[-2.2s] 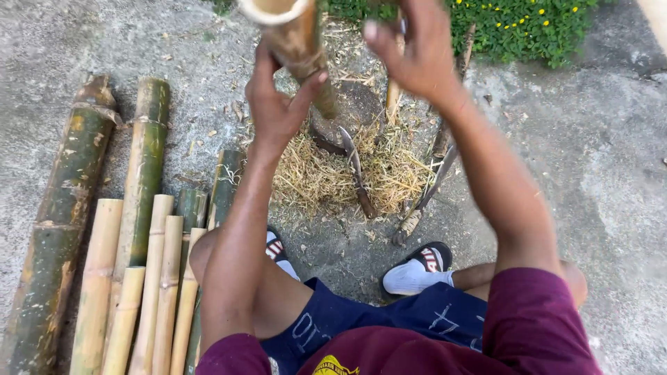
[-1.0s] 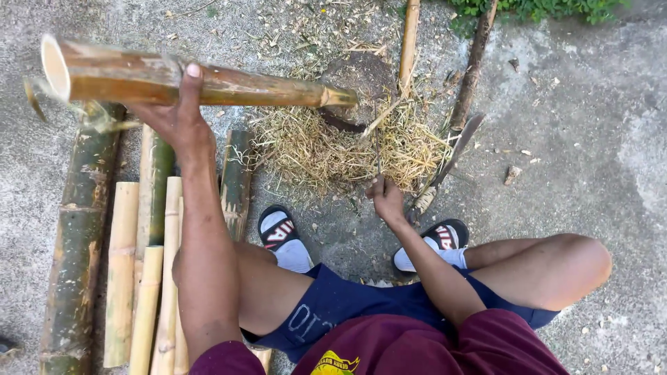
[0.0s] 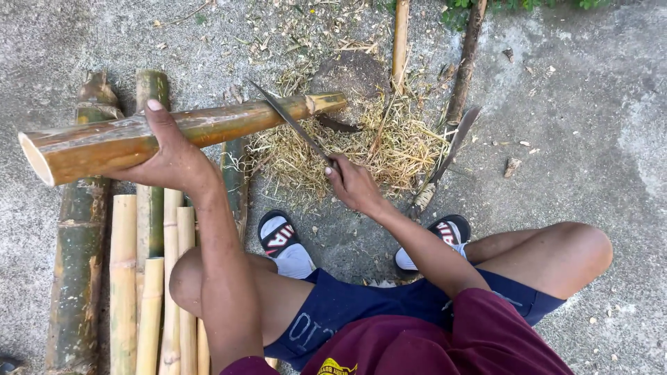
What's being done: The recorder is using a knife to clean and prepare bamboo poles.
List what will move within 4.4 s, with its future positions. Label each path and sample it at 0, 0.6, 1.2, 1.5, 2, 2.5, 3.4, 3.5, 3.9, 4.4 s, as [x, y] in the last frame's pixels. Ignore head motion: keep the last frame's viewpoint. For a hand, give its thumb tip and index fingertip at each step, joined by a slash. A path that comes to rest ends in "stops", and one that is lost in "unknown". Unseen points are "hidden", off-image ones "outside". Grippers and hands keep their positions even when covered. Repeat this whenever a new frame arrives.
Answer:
curved knife with dark wooden handle: [304, 135] [323, 129] [325, 129] [318, 110] [346, 119] [310, 122] [328, 126] [336, 131] [334, 124] [327, 125]
left hand: [148, 110]/[90, 143] [154, 112]/[97, 152] [153, 116]/[93, 161] [151, 114]/[91, 159] [149, 114]/[96, 151] [146, 119]/[94, 156] [154, 130]/[93, 155] [156, 129]/[94, 155] [160, 131]/[92, 152] [167, 135]/[106, 142]
right hand: [330, 168]/[330, 160] [334, 141]/[334, 144] [329, 138]/[329, 142] [335, 141]/[334, 147] [347, 138]/[349, 143] [334, 151]/[334, 153] [334, 148]/[329, 150] stops

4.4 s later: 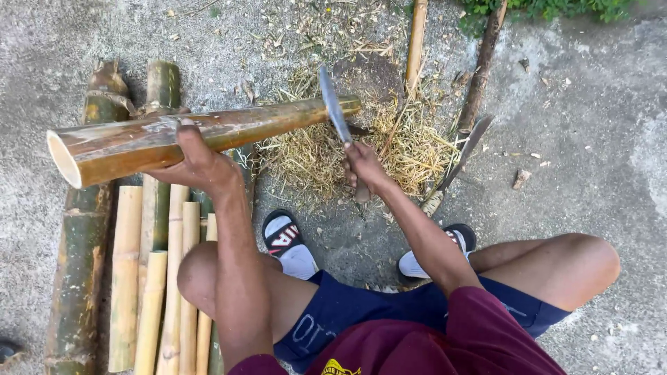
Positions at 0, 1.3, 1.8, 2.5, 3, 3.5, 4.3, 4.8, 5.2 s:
yellow-green bamboo pole: [212, 132] [218, 133] [222, 141] [216, 134] [216, 135] [214, 132] [215, 127] [216, 125] [221, 133]
curved knife with dark wooden handle: [341, 126] [347, 125] [329, 130] [341, 118] [310, 120] [331, 125] [362, 127] [372, 129] [329, 130]
left hand: [185, 133]/[124, 137] [196, 121]/[143, 139] [202, 136]/[149, 137] [186, 121]/[143, 143] [187, 123]/[147, 136] [179, 124]/[140, 135] [175, 150]/[130, 142] [180, 143]/[127, 131] [193, 138]/[151, 110]
right hand: [348, 146]/[344, 154] [353, 133]/[353, 139] [353, 149]/[351, 156] [352, 145]/[350, 151] [342, 150]/[342, 154] [349, 146]/[348, 151] [366, 146]/[367, 149] [380, 152]/[382, 153] [347, 161]/[345, 161]

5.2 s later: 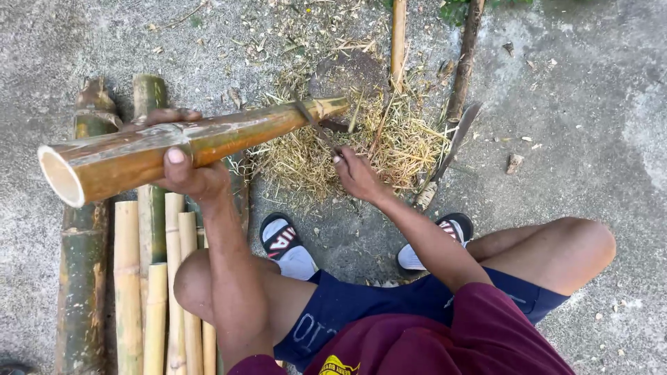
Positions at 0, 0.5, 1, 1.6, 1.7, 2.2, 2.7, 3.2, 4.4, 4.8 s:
curved knife with dark wooden handle: [318, 128] [324, 123] [338, 113] [333, 120] [328, 123] [332, 120] [357, 122] [308, 127] [326, 124] [298, 124]
left hand: [174, 147]/[130, 122] [172, 149]/[137, 125] [170, 148]/[135, 122] [166, 146]/[135, 125] [163, 151]/[131, 130] [159, 151]/[122, 131] [163, 149]/[116, 132] [158, 146]/[132, 129] [163, 148]/[110, 140] [156, 148]/[125, 134]
right hand: [338, 159]/[336, 159] [337, 138]/[334, 149] [349, 133]/[344, 142] [340, 139]/[337, 148] [341, 137]/[338, 146] [341, 135]/[339, 141] [361, 137]/[362, 145] [326, 147]/[327, 157] [341, 143]/[340, 153] [324, 150]/[323, 158]

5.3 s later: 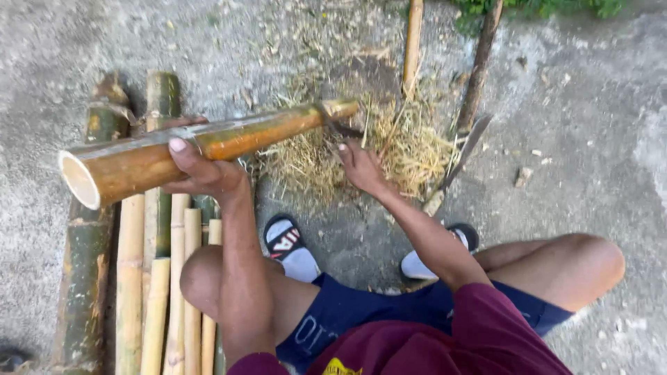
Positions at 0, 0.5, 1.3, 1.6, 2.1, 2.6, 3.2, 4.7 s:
curved knife with dark wooden handle: [332, 127] [349, 123] [367, 131] [336, 132] [326, 134] [332, 127] [338, 123] [335, 128]
left hand: [179, 141]/[160, 126] [176, 142]/[154, 127] [167, 145]/[143, 133] [169, 142]/[125, 130] [202, 145]/[153, 126] stops
right hand: [345, 146]/[342, 150] [357, 142]/[355, 149] [375, 149]/[378, 153] [355, 156]/[348, 158] [343, 151]/[343, 158] [347, 146]/[344, 156] [357, 147]/[352, 160] [354, 148]/[349, 156]

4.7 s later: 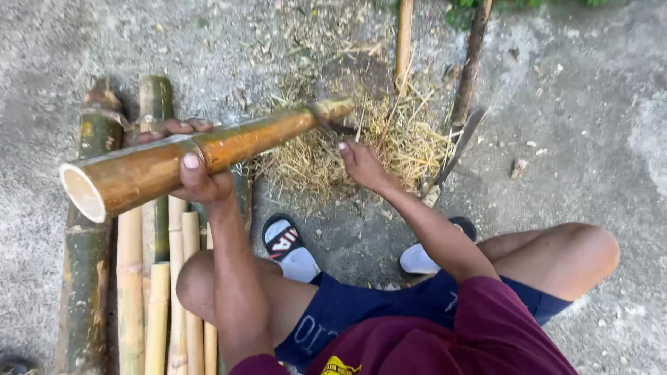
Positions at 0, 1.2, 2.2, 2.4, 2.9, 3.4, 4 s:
curved knife with dark wooden handle: [328, 128] [317, 137] [326, 137] [358, 128] [363, 129] [327, 134] [332, 134]
left hand: [190, 154]/[145, 132] [204, 162]/[165, 138] [199, 159]/[159, 137] [195, 159]/[158, 137] [177, 151]/[133, 136] [183, 154]/[145, 142] [179, 155]/[148, 146]
right hand: [348, 148]/[343, 156] [341, 154]/[342, 166] [344, 148]/[343, 160] [365, 141]/[358, 151] [370, 149]/[371, 165] [342, 150]/[339, 153] [344, 158]/[340, 167]

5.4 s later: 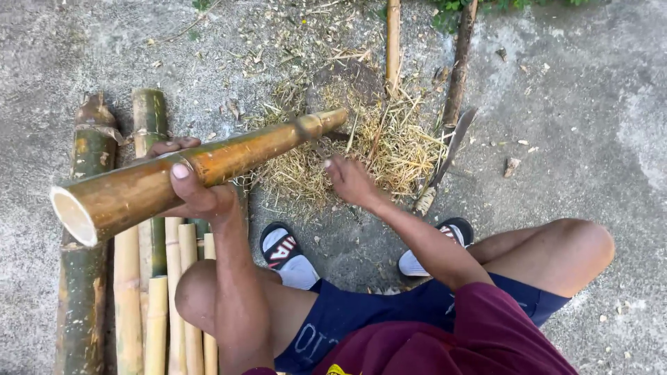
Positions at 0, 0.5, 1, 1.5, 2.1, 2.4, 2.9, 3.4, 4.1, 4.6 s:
curved knife with dark wooden handle: [315, 145] [340, 139] [325, 139] [324, 149] [331, 135] [317, 143] [335, 141] [322, 143] [355, 132] [322, 140]
left hand: [179, 168]/[130, 158] [174, 164]/[142, 153] [177, 162]/[136, 153] [171, 166]/[140, 156] [171, 171]/[140, 162] [173, 175]/[127, 171] [167, 173]/[137, 163] [167, 171]/[146, 158] [171, 167]/[131, 157] [203, 162]/[128, 155]
right hand: [331, 163]/[331, 177] [344, 155]/[341, 164] [338, 156]/[334, 168] [338, 163]/[337, 173] [338, 150]/[337, 159] [337, 150]/[335, 164] [342, 152]/[338, 158] [339, 168]/[340, 170] [363, 147]/[363, 164] [336, 168]/[335, 163]

